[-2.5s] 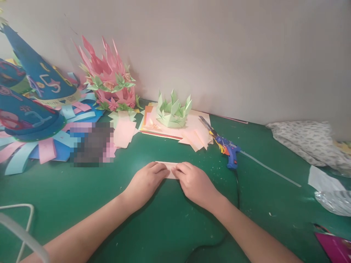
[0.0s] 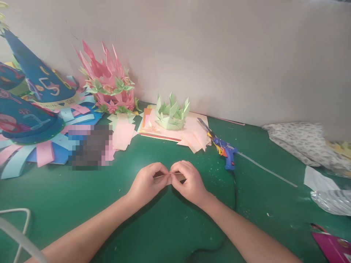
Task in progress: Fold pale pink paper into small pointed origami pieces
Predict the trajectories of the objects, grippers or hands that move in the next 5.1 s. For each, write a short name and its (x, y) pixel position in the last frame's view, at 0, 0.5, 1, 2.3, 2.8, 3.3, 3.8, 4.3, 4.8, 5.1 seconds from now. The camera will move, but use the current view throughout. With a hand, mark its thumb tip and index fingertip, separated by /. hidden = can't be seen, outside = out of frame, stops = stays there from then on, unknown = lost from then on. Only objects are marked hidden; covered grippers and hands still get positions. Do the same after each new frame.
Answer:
pale pink folded paper: (169, 178) (165, 173) (172, 173) (162, 178) (164, 179) (169, 166) stops
left hand: (168, 176)/(168, 179) (160, 166)/(156, 169) (159, 173)/(157, 173) (168, 169)/(167, 168) (166, 168)/(161, 171) (163, 168)/(167, 169) (169, 178)/(169, 179) (168, 175)/(157, 185) (167, 173)/(164, 178) (169, 175)/(168, 177)
right hand: (174, 175)/(172, 178) (188, 160)/(184, 162) (180, 162)/(183, 169) (172, 179)/(161, 182) (169, 183)/(166, 185) (175, 171)/(173, 173) (173, 174)/(176, 174) (174, 172)/(181, 177) (172, 174)/(175, 174) (172, 175)/(177, 176)

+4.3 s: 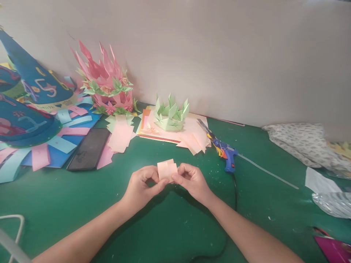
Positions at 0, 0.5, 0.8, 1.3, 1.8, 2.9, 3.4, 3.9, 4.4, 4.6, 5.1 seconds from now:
pale pink folded paper: (167, 171) (166, 169) (167, 169) (166, 168) (166, 171) (167, 183) (170, 185) (168, 177) (168, 177) (168, 176) (167, 180)
left hand: (167, 179)/(156, 189) (166, 176)/(163, 181) (168, 179)/(167, 180) (167, 178)/(161, 182) (166, 178)/(156, 182) (166, 177)/(166, 182) (168, 180)/(168, 183) (166, 174)/(163, 180) (167, 173)/(162, 179) (165, 171)/(160, 178) (166, 179)/(160, 184)
right hand: (173, 176)/(180, 180) (171, 178)/(174, 178) (171, 178)/(176, 180) (171, 175)/(176, 179) (172, 174)/(177, 174) (171, 175)/(170, 178) (171, 175)/(172, 180) (173, 173)/(174, 175) (177, 170)/(180, 176) (177, 169)/(178, 176) (173, 172)/(181, 181)

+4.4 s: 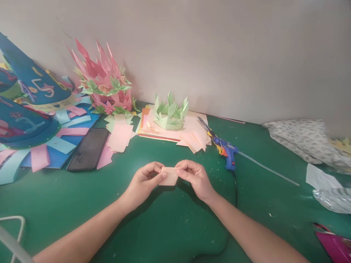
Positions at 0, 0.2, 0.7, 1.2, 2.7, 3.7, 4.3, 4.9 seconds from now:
pale pink folded paper: (169, 176) (168, 175) (168, 179) (167, 180) (167, 182) (173, 171) (175, 172) (173, 178)
left hand: (167, 172)/(163, 178) (166, 170)/(160, 177) (166, 178)/(161, 183) (167, 180)/(161, 185) (165, 172)/(167, 170) (174, 165)/(176, 167) (177, 168)/(179, 170) (176, 175)/(176, 170)
right hand: (177, 169)/(180, 175) (177, 168)/(179, 175) (173, 170)/(182, 180) (172, 173)/(184, 184) (176, 169)/(180, 180) (179, 183)/(176, 178) (179, 186)/(177, 180) (181, 184)/(176, 182)

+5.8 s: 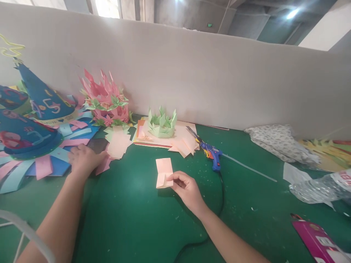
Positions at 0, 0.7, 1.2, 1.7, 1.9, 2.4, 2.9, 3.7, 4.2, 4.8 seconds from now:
pale pink folded paper: (164, 173) (164, 174) (164, 173) (163, 179) (161, 178) (170, 170) (172, 167) (172, 176) (171, 177) (171, 180)
left hand: (108, 151)/(81, 148) (97, 163)/(80, 157) (126, 145)/(117, 136) (166, 171)/(165, 170) (165, 174)/(160, 167) (161, 172)/(159, 170) (168, 178)/(169, 177) (167, 176)/(161, 172) (168, 175)/(163, 177) (165, 178)/(165, 178)
right hand: (170, 182)/(167, 180) (170, 182)/(168, 181) (170, 182)/(167, 181) (171, 185)/(167, 184) (168, 188)/(164, 184) (172, 183)/(170, 178) (173, 179)/(172, 178) (175, 175)/(179, 172) (174, 175)/(177, 177) (173, 176)/(176, 178)

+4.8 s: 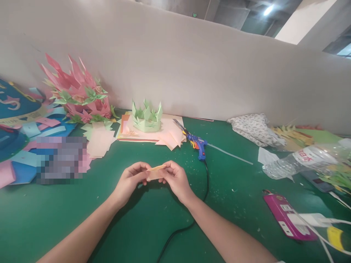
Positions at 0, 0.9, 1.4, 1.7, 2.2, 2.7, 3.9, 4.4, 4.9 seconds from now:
pale pink folded paper: (156, 173) (157, 166) (156, 167) (153, 163) (156, 166) (155, 169) stops

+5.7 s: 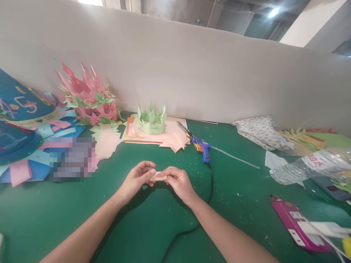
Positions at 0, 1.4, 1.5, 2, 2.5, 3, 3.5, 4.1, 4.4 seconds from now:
right hand: (165, 176)/(158, 178) (162, 173)/(162, 176) (162, 172)/(162, 173) (164, 169)/(161, 171) (162, 172)/(160, 174) (164, 170)/(163, 172) (165, 171)/(163, 171) (161, 174)/(164, 177) (161, 173)/(164, 178)

